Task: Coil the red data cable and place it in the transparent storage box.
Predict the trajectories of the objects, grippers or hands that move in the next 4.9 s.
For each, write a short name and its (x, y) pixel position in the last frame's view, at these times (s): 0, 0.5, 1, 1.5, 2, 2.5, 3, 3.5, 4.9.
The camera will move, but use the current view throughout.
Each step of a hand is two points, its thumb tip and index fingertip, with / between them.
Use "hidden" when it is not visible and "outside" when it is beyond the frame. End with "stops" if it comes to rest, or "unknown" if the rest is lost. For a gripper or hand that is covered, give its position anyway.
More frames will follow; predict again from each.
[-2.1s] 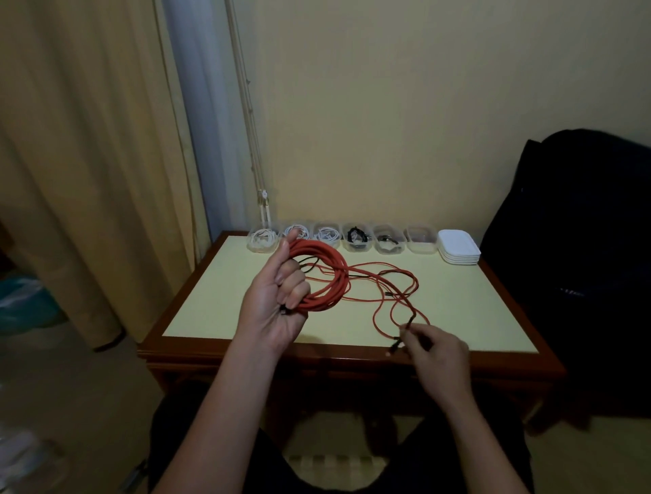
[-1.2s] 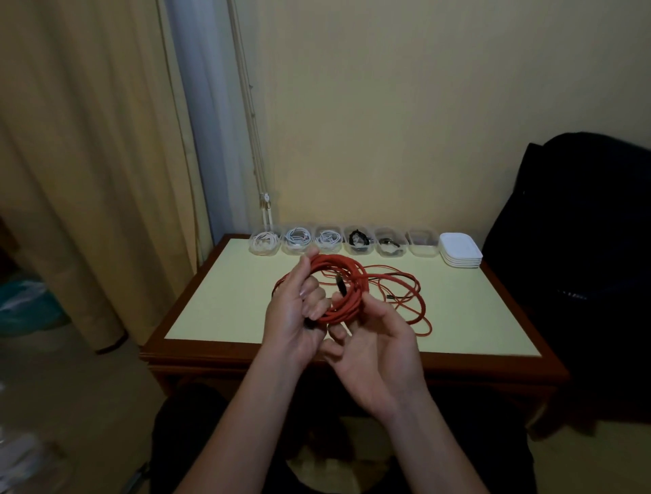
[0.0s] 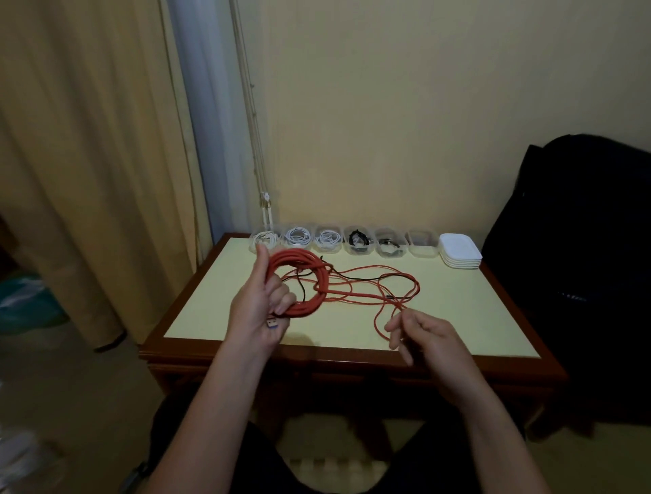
red data cable: (298, 282) (309, 277) (309, 274) (321, 274) (333, 286) (340, 317) (326, 313) (311, 304) (336, 293)
left hand: (263, 243)/(282, 256) (269, 240)/(293, 242) (269, 245)/(291, 245) (292, 245)/(299, 256) (305, 255)/(320, 267) (335, 280)/(345, 291) (320, 275)/(328, 281) (306, 270)/(306, 276) (324, 261)/(325, 268)
right hand: (405, 312)/(386, 330) (427, 320)/(412, 324) (354, 349)/(350, 338) (343, 293)/(334, 283) (327, 293)/(322, 298) (341, 315)/(343, 319) (355, 310)/(349, 328) (392, 317)/(386, 341) (358, 305)/(344, 300)

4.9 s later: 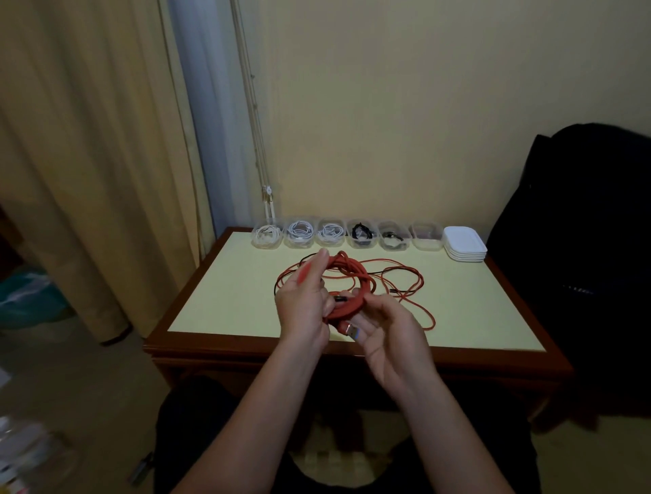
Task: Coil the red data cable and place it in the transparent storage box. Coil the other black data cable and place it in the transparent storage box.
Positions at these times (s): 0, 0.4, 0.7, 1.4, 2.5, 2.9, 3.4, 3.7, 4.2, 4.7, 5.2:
red data cable: (339, 287) (355, 293) (373, 292) (408, 241) (386, 230) (384, 229) (389, 232) stops
black data cable: (374, 273) (374, 273) (374, 273) (374, 273) (374, 273) (374, 273) (374, 273) (374, 273) (317, 214) (306, 148) (322, 109)
left hand: (327, 255)/(328, 262) (340, 263)/(344, 272) (357, 273)/(369, 294) (354, 282)/(338, 263) (354, 286)/(340, 273) (354, 284)/(340, 272) (352, 281)/(340, 270) (350, 286)/(341, 278) (305, 287)/(297, 280) (306, 231)/(306, 230) (323, 182)/(321, 192)
right hand: (362, 299)/(347, 293) (367, 298)/(354, 299) (383, 291)/(376, 292) (420, 238)/(416, 238) (381, 229)/(398, 225) (380, 231)/(390, 225) (383, 288)/(389, 281) (384, 286)/(387, 280) (367, 276)/(365, 278) (344, 242)/(343, 227) (363, 193)/(361, 197)

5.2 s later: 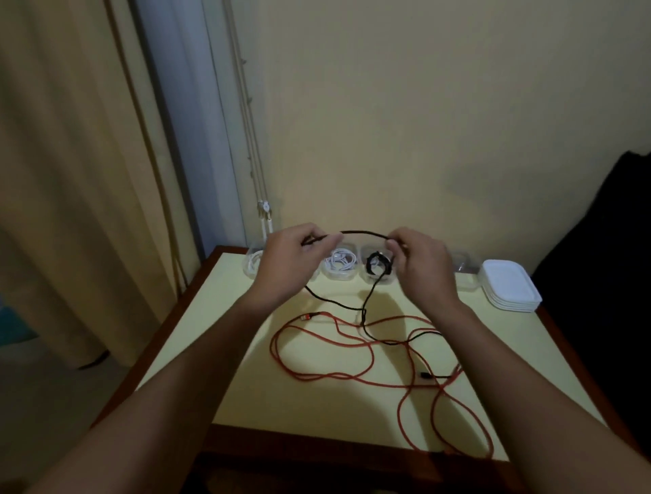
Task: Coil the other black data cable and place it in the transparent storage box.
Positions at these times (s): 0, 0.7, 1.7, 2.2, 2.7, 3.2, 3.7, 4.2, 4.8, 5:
black data cable: (361, 265) (394, 280) (407, 284) (365, 332) (386, 316) (391, 360) (381, 361) (332, 313) (314, 303) (323, 317)
left hand: (337, 233)/(333, 246) (364, 237)/(366, 260) (339, 274)/(360, 284) (312, 268)/(340, 274) (377, 322)/(397, 348) (389, 332)/(409, 367) (367, 355)/(396, 353) (290, 321)/(318, 314) (274, 296)/(285, 278) (292, 296)/(303, 276)
right hand: (393, 243)/(389, 247) (462, 286)/(450, 300) (471, 321)/(462, 329) (420, 355)/(420, 367) (407, 322)/(407, 332) (418, 338)/(404, 368) (416, 364)/(408, 383) (438, 363)/(441, 375) (388, 374)/(394, 383) (364, 379)/(375, 387)

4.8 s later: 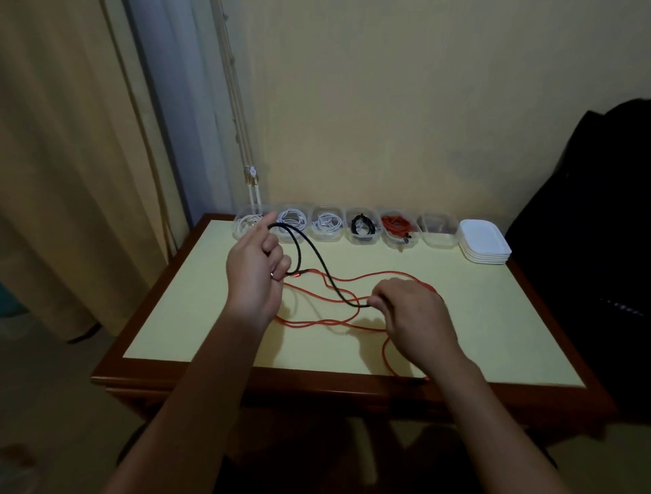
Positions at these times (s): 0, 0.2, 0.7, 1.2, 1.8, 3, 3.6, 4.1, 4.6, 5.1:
black data cable: (302, 250) (311, 261) (338, 301) (340, 301) (342, 312) (315, 216) (337, 200) (340, 188) (349, 167) (339, 173)
left hand: (265, 229)/(275, 215) (282, 227)/(291, 211) (330, 259)/(339, 243) (319, 247)/(326, 233) (291, 260)/(306, 257) (299, 184)/(311, 185) (334, 166)/(355, 183) (356, 173)/(362, 172) (345, 125)/(365, 137) (338, 124)/(357, 147)
right hand: (370, 296)/(375, 305) (348, 300)/(358, 309) (346, 298)/(355, 299) (366, 314)/(375, 308) (368, 343)/(378, 354) (317, 249)/(323, 248) (372, 163)/(371, 173) (371, 156)/(372, 160) (378, 134)/(377, 133) (365, 169)/(365, 182)

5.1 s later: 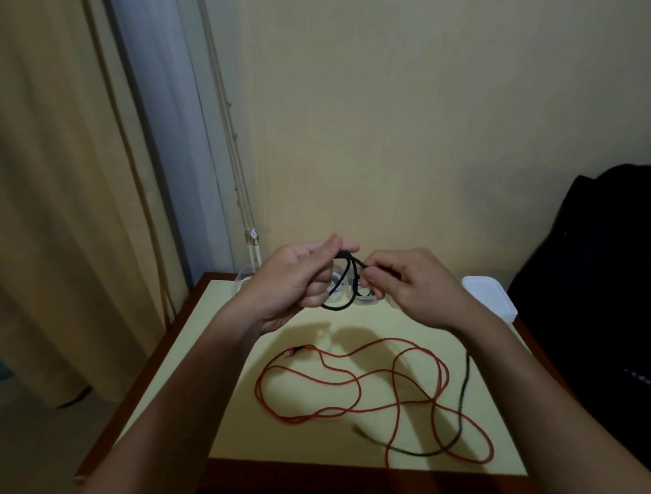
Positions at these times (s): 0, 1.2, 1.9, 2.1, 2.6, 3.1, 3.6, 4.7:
black data cable: (340, 279) (350, 281) (282, 247) (284, 249) (334, 292) (361, 314) (359, 316) (285, 291)
left hand: (338, 239)/(357, 250) (331, 231)/(364, 239) (253, 227)/(262, 216) (252, 241)/(260, 220) (321, 258)/(332, 244) (347, 268)/(372, 268) (345, 274)/(369, 273) (267, 265)/(280, 253)
right hand: (366, 270)/(367, 287) (365, 239)/(340, 245) (426, 252)/(433, 258) (424, 265)/(427, 275) (370, 280)/(374, 296) (372, 272)/(358, 291) (375, 271)/(348, 280) (385, 323)/(385, 334)

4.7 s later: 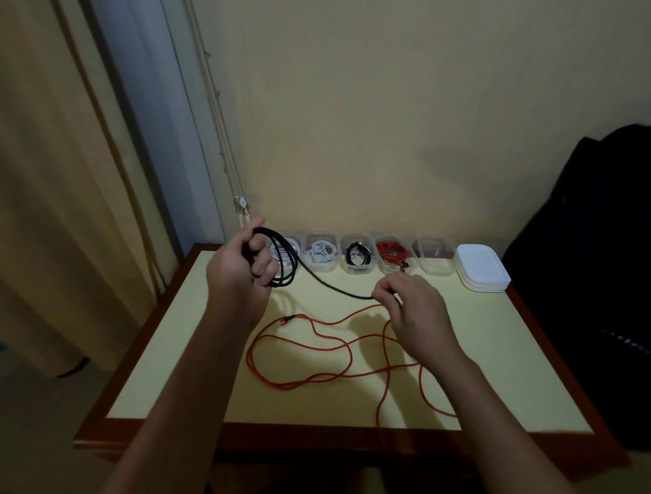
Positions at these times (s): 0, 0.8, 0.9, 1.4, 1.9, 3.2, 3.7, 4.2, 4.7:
black data cable: (273, 258) (340, 309) (341, 309) (348, 317) (352, 318) (333, 402) (358, 421) (380, 439) (394, 441)
left hand: (253, 230)/(266, 218) (344, 273)/(362, 273) (341, 271)/(358, 272) (344, 277)/(367, 275) (349, 285)/(367, 276) (304, 357)/(331, 330) (323, 386)/(357, 349) (350, 378)/(379, 361) (372, 399)/(397, 368)
right hand: (377, 290)/(377, 300) (365, 281)/(355, 277) (368, 284)/(359, 279) (375, 285)/(372, 282) (368, 287)/(364, 282) (418, 393)/(402, 385) (419, 411)/(410, 388) (401, 457)/(383, 433) (422, 454)/(407, 419)

